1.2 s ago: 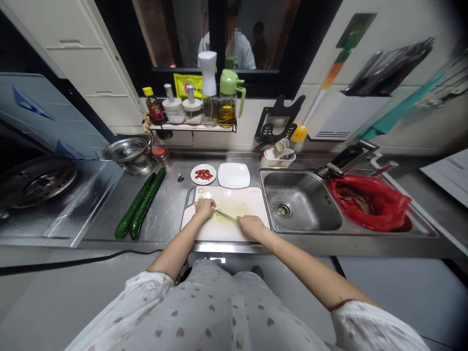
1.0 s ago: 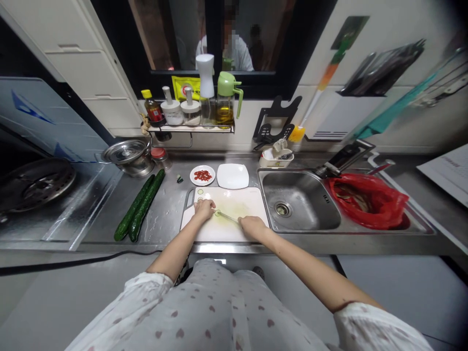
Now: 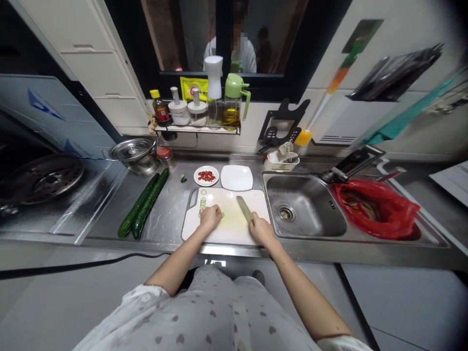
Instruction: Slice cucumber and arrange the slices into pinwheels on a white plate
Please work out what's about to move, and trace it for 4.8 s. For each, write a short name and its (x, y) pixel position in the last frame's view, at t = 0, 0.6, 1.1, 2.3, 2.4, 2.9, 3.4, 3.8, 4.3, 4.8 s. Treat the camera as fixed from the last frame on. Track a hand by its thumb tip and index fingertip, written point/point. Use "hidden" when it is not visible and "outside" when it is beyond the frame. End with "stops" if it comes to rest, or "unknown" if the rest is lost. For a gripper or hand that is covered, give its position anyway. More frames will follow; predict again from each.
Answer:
black-handled kitchen knife: (249, 215) (247, 216) (246, 216) (245, 216) (245, 216) (245, 216) (243, 231) (241, 232) stops
thin cucumber slice: (222, 214) (203, 219) stops
thin cucumber slice: (203, 192) (203, 192) (203, 192) (221, 208) (222, 212) stops
left hand: (221, 214)/(220, 215) (199, 217)/(200, 217) (200, 208)/(199, 207) (218, 205)/(221, 205) (220, 211)/(223, 211) (223, 219)/(223, 214) stops
right hand: (252, 221)/(252, 218) (251, 221)/(251, 218) (250, 222)/(249, 219) (250, 223)/(248, 218) (250, 223)/(248, 218) (250, 223)/(249, 218) (251, 237)/(249, 235) (250, 238)/(247, 236) (248, 241)/(246, 237) (249, 241)/(243, 235)

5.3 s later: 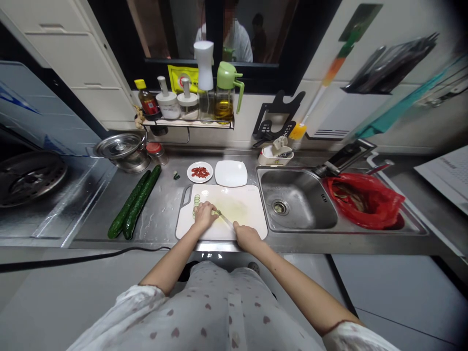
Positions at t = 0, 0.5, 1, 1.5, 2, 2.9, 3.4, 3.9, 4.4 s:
black-handled kitchen knife: (233, 226) (233, 226) (233, 224) (232, 220) (238, 226) (241, 229) (241, 229) (258, 222) (258, 216)
thin cucumber slice: (217, 213) (217, 213) (217, 213) (217, 212) (218, 212) (210, 222) (196, 220) stops
left hand: (218, 214)/(216, 211) (218, 214)/(216, 211) (218, 214)/(216, 211) (218, 214)/(216, 211) (218, 214)/(216, 209) (210, 220)/(207, 220) (194, 218)/(193, 217) stops
right hand: (241, 233)/(236, 228) (242, 234)/(236, 229) (242, 231)/(236, 226) (244, 225)/(238, 222) (252, 233)/(245, 228) (248, 236)/(246, 232) (247, 236)/(245, 232) (255, 217)/(255, 218) (257, 211)/(259, 214)

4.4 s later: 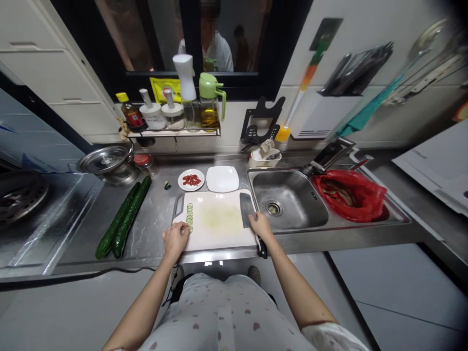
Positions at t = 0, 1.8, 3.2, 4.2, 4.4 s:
black-handled kitchen knife: (250, 220) (246, 209) stops
white square plate: (222, 178) (224, 176) (215, 208) stops
left hand: (187, 227)/(187, 228) (212, 189)/(211, 189) (200, 223)/(196, 226) (201, 229)/(198, 230) (201, 229)/(199, 230)
right hand: (250, 214)/(252, 217) (239, 184)/(240, 186) (234, 217)/(237, 220) (234, 223)/(236, 225) (234, 223)/(236, 226)

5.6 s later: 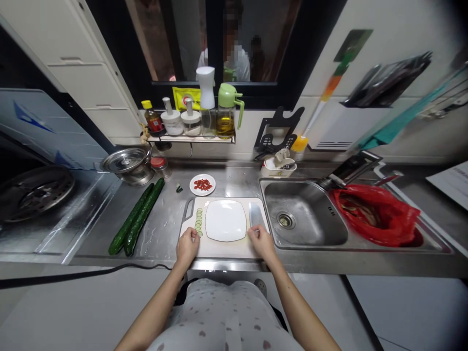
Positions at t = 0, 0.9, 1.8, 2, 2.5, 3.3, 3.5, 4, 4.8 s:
thin cucumber slice: (199, 234) (224, 212) (228, 212) (228, 213) (227, 209) (223, 209) (224, 208) stops
left hand: (196, 235)/(196, 234) (227, 213)/(222, 206) (224, 206)/(229, 219) (225, 207)/(231, 221) (227, 209)/(225, 212) (222, 210)/(221, 211) (222, 207)/(221, 210) (223, 204)/(221, 203) (222, 204)/(224, 201)
right hand: (250, 228)/(251, 231) (226, 211)/(225, 211) (233, 210)/(227, 210) (234, 211)/(227, 212) (232, 210)/(229, 212) (227, 210)/(225, 211) stops

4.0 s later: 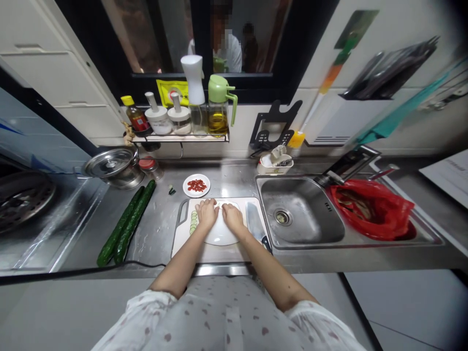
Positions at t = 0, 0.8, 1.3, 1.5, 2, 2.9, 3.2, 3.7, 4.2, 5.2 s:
left hand: (218, 206)/(216, 205) (217, 206)/(219, 202) (217, 206)/(219, 202) (217, 206)/(219, 202) (218, 205)/(219, 202) (218, 206)/(219, 202) (215, 206)/(216, 202) (195, 224)/(195, 220) (187, 242)/(186, 238) (191, 238)/(189, 237)
right hand: (224, 209)/(223, 208) (223, 211)/(222, 212) (223, 211)/(221, 211) (223, 211)/(221, 211) (222, 212)/(220, 211) (223, 212)/(223, 214) (224, 210)/(223, 211) (236, 223)/(232, 221) (243, 233)/(239, 230) (242, 237)/(238, 233)

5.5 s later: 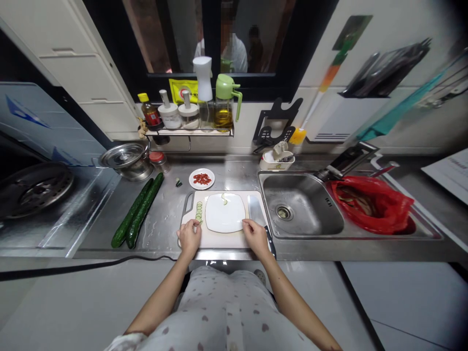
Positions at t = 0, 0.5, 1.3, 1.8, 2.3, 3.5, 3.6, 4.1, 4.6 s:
thin cucumber slice: (200, 222) (218, 213) (223, 211) (223, 215) (222, 216) (225, 201) stops
left hand: (198, 226)/(199, 224) (216, 213)/(211, 208) (220, 209)/(222, 212) (222, 215)/(218, 210) (223, 215)/(217, 211) (221, 203)/(221, 201) stops
right hand: (245, 223)/(241, 222) (225, 210)/(223, 207) (228, 211)/(225, 211) (227, 215)/(227, 217) (223, 214)/(225, 216) (230, 200)/(228, 200) stops

